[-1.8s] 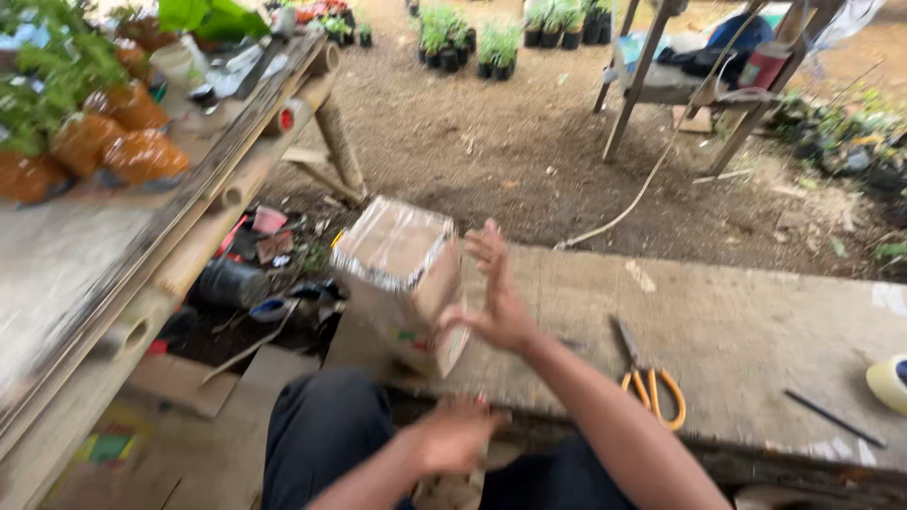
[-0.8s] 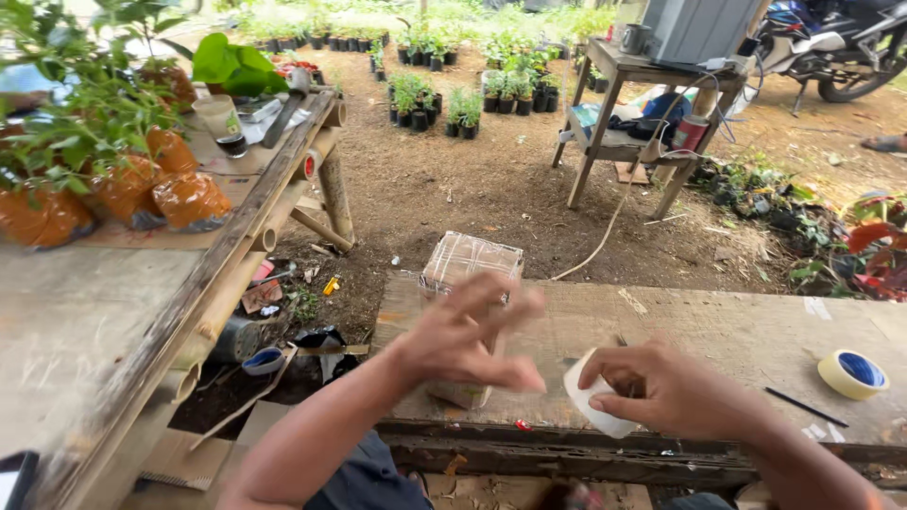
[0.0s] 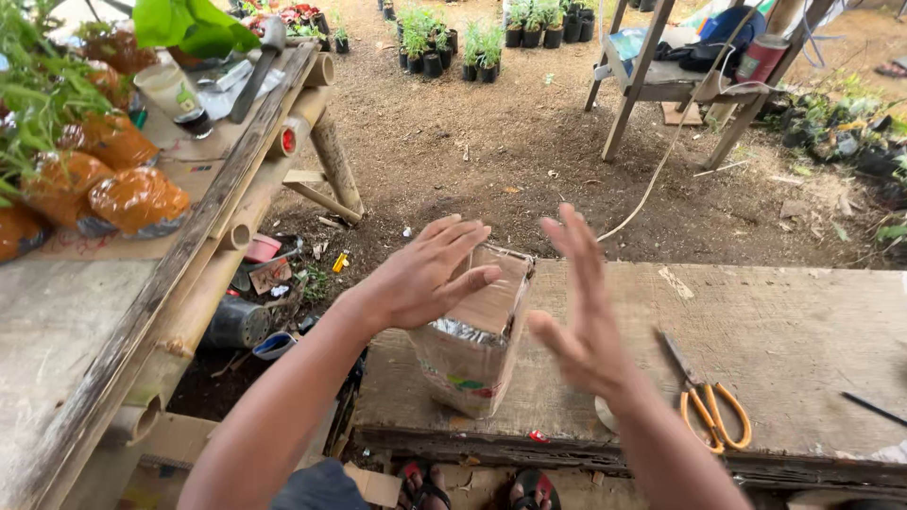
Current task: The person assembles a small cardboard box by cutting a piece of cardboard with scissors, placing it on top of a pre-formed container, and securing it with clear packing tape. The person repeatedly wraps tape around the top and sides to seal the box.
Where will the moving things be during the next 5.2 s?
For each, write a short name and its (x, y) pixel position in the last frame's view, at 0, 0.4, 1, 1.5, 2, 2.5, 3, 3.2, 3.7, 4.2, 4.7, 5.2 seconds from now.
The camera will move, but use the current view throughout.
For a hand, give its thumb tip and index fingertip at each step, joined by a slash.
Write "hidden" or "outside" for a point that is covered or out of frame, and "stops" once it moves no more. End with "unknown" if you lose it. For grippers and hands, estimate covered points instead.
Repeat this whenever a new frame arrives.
printed cardboard box: (472, 333) (509, 336) (491, 355) (485, 405) (441, 392) (474, 401) (537, 358) (498, 379) (451, 360) (445, 361) stops
clear packing tape roll with blue core: (608, 414) (608, 414) (608, 414) (608, 414) (608, 414) (608, 414) (608, 414) (608, 414) (608, 414) (608, 414) (608, 414) (632, 401)
left hand: (492, 274)/(479, 225) (510, 351)/(517, 271) (532, 431)/(497, 282) (478, 429)/(510, 360) (428, 371)/(433, 330) (388, 358)/(439, 308) (471, 432)/(475, 313) (465, 420)/(465, 325) (433, 416)/(457, 332) (549, 400)/(519, 302) (547, 394)/(538, 323) (591, 428)/(595, 361)
right hand: (518, 323)/(562, 218) (531, 350)/(551, 276) (513, 436)/(509, 346) (659, 407)/(632, 305) (454, 492)/(491, 386) outside/(563, 387) (613, 390)/(645, 328) (588, 349)/(596, 314) (533, 375)/(555, 338) (598, 391)/(604, 356) (676, 468)/(685, 446) (617, 443)/(617, 424)

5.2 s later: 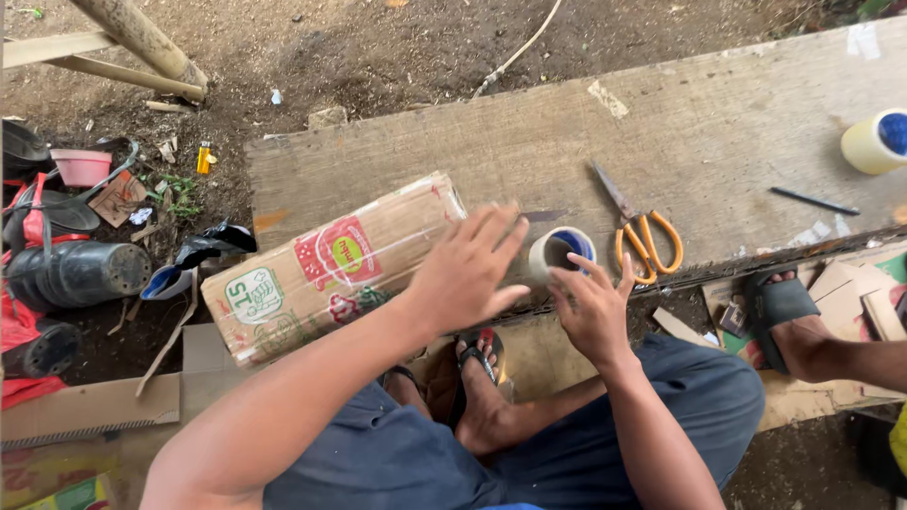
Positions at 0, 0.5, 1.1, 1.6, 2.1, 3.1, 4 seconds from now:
printed cardboard box: (335, 269) (335, 269) (335, 269) (335, 269) (335, 269) (334, 270) (367, 287)
clear packing tape roll with blue core: (563, 258) (530, 326) (467, 294) (454, 260) (437, 244) (454, 246) (493, 335)
left hand: (523, 293)/(518, 219) (521, 306)/(528, 295) (442, 224)/(442, 231) (431, 154)/(426, 161) (441, 157)/(439, 161) (436, 299)/(423, 172) (447, 314)/(463, 183)
right hand: (552, 290)/(551, 273) (527, 345)/(547, 314) (481, 329)/(483, 308) (475, 261)/(474, 266) (470, 241)/(466, 244) (465, 250)/(459, 253) (508, 319)/(493, 326)

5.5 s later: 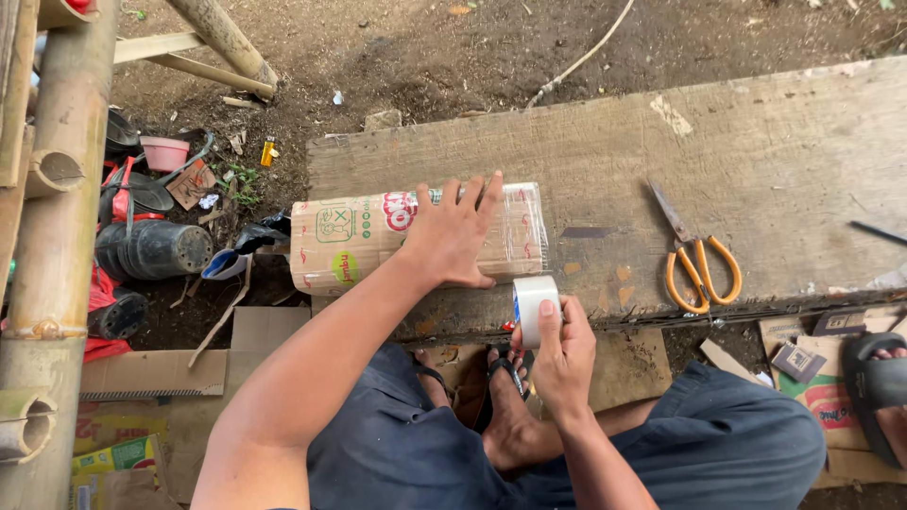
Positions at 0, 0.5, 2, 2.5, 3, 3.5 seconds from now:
printed cardboard box: (418, 238) (418, 237) (428, 277) (420, 224) stops
clear packing tape roll with blue core: (536, 310) (533, 306) (550, 309) (544, 212) (546, 284) (538, 284)
left hand: (489, 291)/(494, 172) (491, 286)/(494, 170) (470, 281)/(511, 193) (495, 274)/(489, 152) (502, 271)/(486, 151) (497, 273)/(496, 156)
right hand: (547, 300)/(532, 307) (543, 301)/(530, 310) (552, 333)/(552, 324) (548, 219)/(544, 222) (560, 275)/(547, 286) (552, 282)/(539, 290)

